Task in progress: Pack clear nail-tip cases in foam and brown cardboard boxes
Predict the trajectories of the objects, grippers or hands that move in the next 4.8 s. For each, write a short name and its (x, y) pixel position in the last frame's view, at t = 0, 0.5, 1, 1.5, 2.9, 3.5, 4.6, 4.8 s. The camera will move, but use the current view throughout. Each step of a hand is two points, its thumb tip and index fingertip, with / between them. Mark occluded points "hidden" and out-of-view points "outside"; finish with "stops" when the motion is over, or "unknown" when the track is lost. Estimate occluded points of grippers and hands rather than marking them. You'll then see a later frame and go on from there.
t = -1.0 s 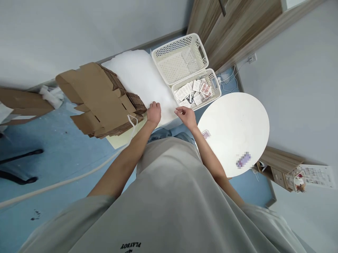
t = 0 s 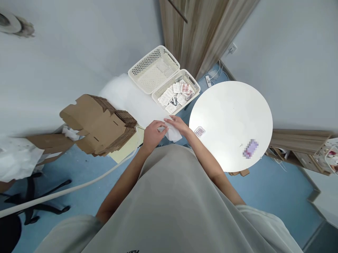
clear nail-tip case: (200, 131) hidden hidden hidden (209, 145) (212, 147) hidden hidden
white foam sheet: (142, 107) (167, 112) (203, 124) (230, 125) (219, 130) (221, 130) (221, 125) (220, 125)
left hand: (167, 128)/(168, 128) (178, 125)/(171, 121) (223, 139)/(221, 132) unknown
right hand: (164, 117)/(165, 119) (195, 125)/(196, 127) (226, 145)/(226, 137) (244, 152)/(232, 146) (218, 153)/(217, 153) (223, 149)/(223, 149) (206, 145)/(204, 144) (206, 146)/(205, 145)

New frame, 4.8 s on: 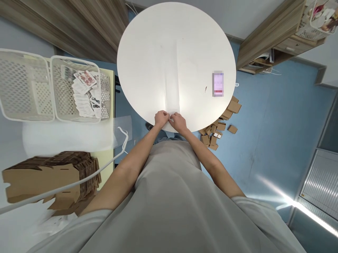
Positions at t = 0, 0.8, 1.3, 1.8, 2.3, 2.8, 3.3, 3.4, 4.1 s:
white foam sheet: (172, 84) (171, 86) (173, 84) (169, 87) (165, 84) (164, 83) (168, 95) (168, 94) (167, 89)
left hand: (168, 114)/(168, 115) (170, 115)/(171, 110) (172, 121)/(176, 113) (172, 119)/(172, 114) (167, 109)/(165, 112) (168, 109)/(171, 105) (171, 120)/(167, 114) (170, 117)/(167, 114) (169, 109)/(172, 104)
right hand: (170, 119)/(170, 119) (176, 114)/(178, 115) (178, 112)/(179, 113) (180, 117)/(176, 112) (175, 108)/(176, 107) (171, 114)/(168, 105) (173, 119)/(172, 115) (173, 116)/(173, 113) (172, 110)/(168, 105)

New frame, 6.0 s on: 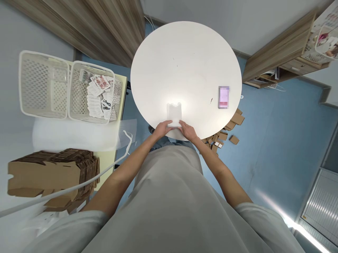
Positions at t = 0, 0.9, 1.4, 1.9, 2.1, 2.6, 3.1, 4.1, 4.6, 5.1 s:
white foam sheet: (174, 117) (173, 117) (162, 110) (156, 105) (154, 107) stops
brown cardboard box: (44, 182) (44, 182) (44, 182) (44, 182) (44, 182) (44, 182) (43, 185) (45, 182) outside (113, 130)
left hand: (174, 127)/(173, 122) (170, 120)/(165, 119) (157, 113)/(155, 111) (151, 112)/(151, 108) (148, 122)/(149, 121) (134, 147)/(135, 146) (81, 177)/(78, 176) (71, 184)/(80, 178) outside (111, 153)/(123, 144)
right hand: (178, 127)/(178, 122) (175, 120)/(177, 121) (162, 114)/(164, 117) (159, 113)/(160, 113) (166, 123)/(165, 122) (158, 134)/(156, 133) (109, 161)/(109, 160) (95, 177)/(94, 173) (55, 184)/(71, 179) (149, 138)/(154, 138)

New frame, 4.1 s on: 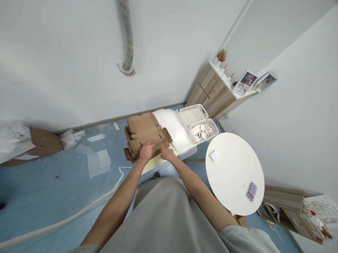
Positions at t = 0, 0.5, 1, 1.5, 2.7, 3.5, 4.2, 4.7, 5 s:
brown cardboard box: (145, 132) (167, 125) (231, 151) (235, 175) (226, 176) (225, 176) (225, 176) (229, 178) (230, 176)
left hand: (154, 146)/(157, 147) (168, 134)/(175, 127) (219, 157)/(230, 159) (224, 181)/(228, 184) (215, 176)/(217, 177) (218, 170)/(217, 169) (218, 174)/(218, 174) stops
right hand: (163, 156)/(161, 153) (176, 142)/(173, 146) (246, 167)/(238, 169) (246, 191)/(242, 196) (224, 186)/(232, 179) (222, 186)/(231, 179) (221, 187)/(230, 178) (234, 196)/(233, 196) (234, 191)/(232, 192)

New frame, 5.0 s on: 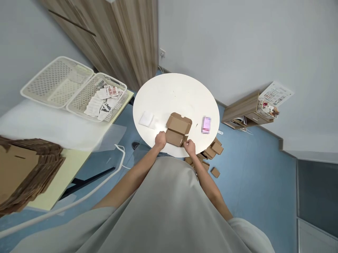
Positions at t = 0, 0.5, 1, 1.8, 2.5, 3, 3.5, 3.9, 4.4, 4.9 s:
white foam sheet: (148, 119) (148, 119) (148, 119) (158, 122) (178, 137) (176, 138) (179, 136) (179, 136) (180, 132) (177, 131)
left hand: (163, 138)/(165, 136) (163, 138)/(164, 138) (160, 129)/(156, 129) (154, 123)/(149, 122) (173, 138)/(168, 136) (170, 138)/(169, 137) (171, 126)/(167, 117) (175, 124)/(170, 114) (177, 125)/(176, 117) (177, 119)/(175, 109)
right hand: (185, 142)/(184, 143) (182, 141)/(182, 143) (183, 140)/(185, 145) (182, 142)/(181, 145) (178, 138)/(179, 142) (177, 140)/(176, 142) (189, 132)/(190, 132) (187, 129)/(191, 125) (189, 133)/(191, 127) (190, 132)/(190, 126)

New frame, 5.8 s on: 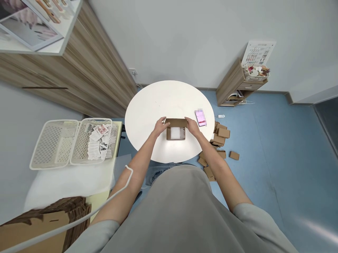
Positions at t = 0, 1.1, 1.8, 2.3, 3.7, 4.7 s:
brown cardboard box: (176, 129) (178, 137) (179, 138) (182, 141) (182, 146) (203, 144)
left hand: (170, 123)/(167, 117) (169, 143)/(172, 141) (169, 145)/(171, 145) (173, 141)/(173, 142) (173, 150)/(172, 145) (193, 147)/(194, 144)
right hand: (189, 123)/(184, 117) (186, 143)/(186, 142) (188, 146)/(188, 144) (191, 140)/(189, 139) (190, 152)/(190, 148) (211, 151)/(212, 152)

